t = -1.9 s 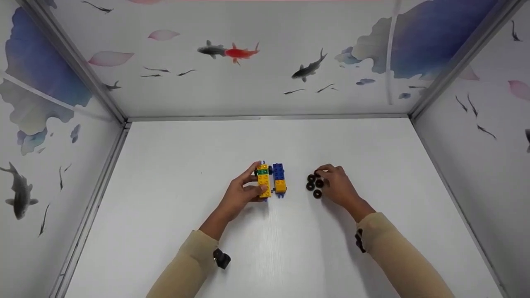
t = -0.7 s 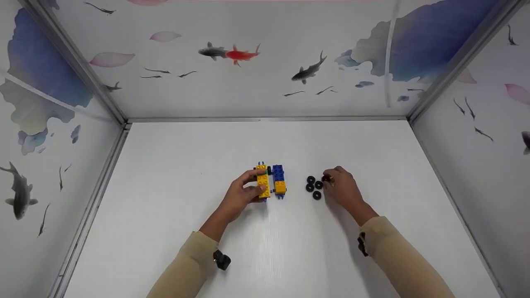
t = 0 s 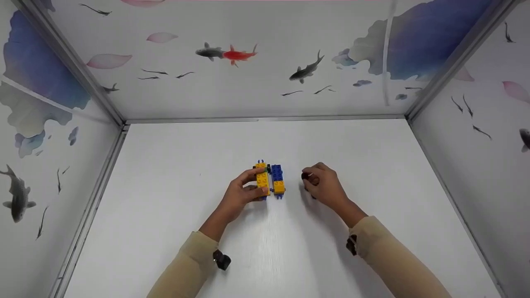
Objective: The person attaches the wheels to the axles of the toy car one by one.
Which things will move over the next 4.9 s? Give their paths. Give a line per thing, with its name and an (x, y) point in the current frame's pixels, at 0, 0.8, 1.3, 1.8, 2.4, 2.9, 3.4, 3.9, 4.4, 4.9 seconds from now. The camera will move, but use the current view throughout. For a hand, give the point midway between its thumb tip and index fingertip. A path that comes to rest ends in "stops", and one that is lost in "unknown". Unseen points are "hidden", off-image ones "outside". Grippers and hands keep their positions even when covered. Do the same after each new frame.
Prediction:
black toy wheel: (305, 175) (282, 184) (275, 189) (275, 188) (275, 187) (275, 189) (274, 189) (273, 190) (271, 190) (265, 190)
right hand: (306, 178) (284, 187) (279, 190) (277, 189) (275, 189) (277, 190) (276, 190) (274, 192) (272, 192) (276, 190)

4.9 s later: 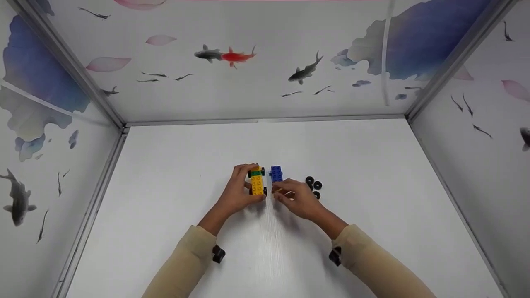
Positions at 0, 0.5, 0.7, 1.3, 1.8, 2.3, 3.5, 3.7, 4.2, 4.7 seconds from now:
yellow toy car with green stripe: (258, 181) (248, 181) (246, 182) (243, 181) (242, 182) (243, 177) stops
black toy wheel: (265, 191) (255, 190) (253, 192) (251, 191) (251, 190) (251, 190) hidden hidden hidden hidden
left hand: (266, 181) (256, 180) (255, 182) (252, 185) (252, 184) (261, 179) (288, 181) (288, 181) (287, 179) (282, 182)
right hand: (276, 192) (285, 190) (287, 189) (284, 187) (283, 189) (283, 190) (286, 190) (286, 190) (289, 185) (291, 185)

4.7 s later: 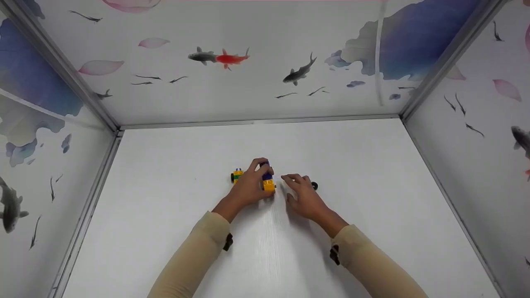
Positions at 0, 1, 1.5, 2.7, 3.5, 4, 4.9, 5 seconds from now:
black toy wheel: (315, 185) (315, 185) (315, 185) (305, 179) (277, 173) stops
left hand: (278, 183) (272, 173) (269, 178) (266, 178) (271, 181) stops
right hand: (287, 186) (301, 181) (316, 182) (306, 179) (279, 176) stops

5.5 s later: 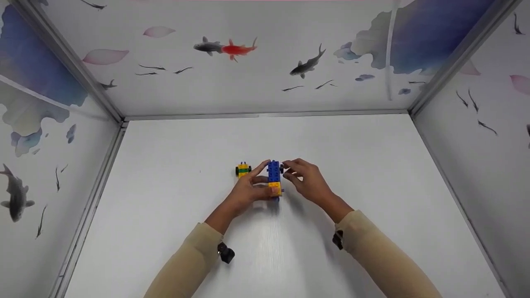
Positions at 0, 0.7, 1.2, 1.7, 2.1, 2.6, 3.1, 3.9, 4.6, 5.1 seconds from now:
black toy wheel: (316, 192) (316, 192) (316, 192) (318, 190) (317, 186) (304, 182) (291, 182) (285, 184) stops
right hand: (286, 172) (315, 178) (319, 185) (317, 192) (316, 188) (304, 184) (291, 185) (286, 186) stops

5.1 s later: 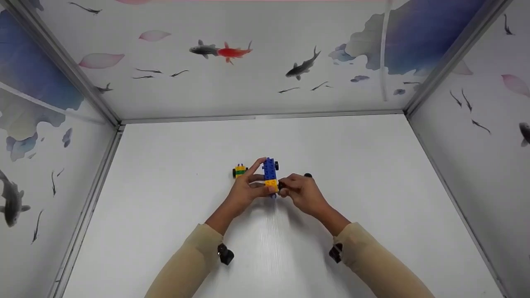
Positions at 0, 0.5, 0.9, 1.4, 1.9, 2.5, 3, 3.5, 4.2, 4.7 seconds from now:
black toy wheel: (281, 186) (281, 187) (282, 188) (279, 185) (280, 189) (278, 192) (273, 192) (267, 189) (254, 176) (258, 175)
right hand: (282, 187) (282, 187) (283, 189) (283, 171) (278, 162) (278, 162) (280, 165) (281, 171) (276, 193) (272, 199)

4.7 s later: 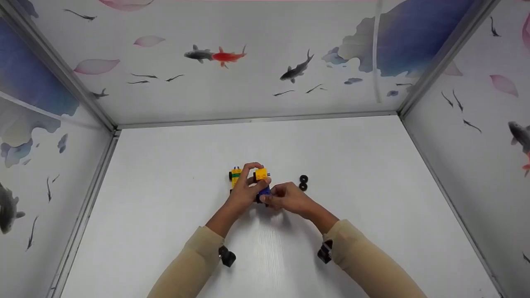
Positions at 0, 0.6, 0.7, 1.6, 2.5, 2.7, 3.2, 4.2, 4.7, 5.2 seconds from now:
black toy wheel: (303, 179) (303, 179) (303, 179) (303, 179) (303, 179) (306, 178) (315, 180) (276, 173) stops
right hand: (268, 201) (266, 198) (267, 197) (276, 190) (311, 181) (313, 183) (313, 183) (278, 175) stops

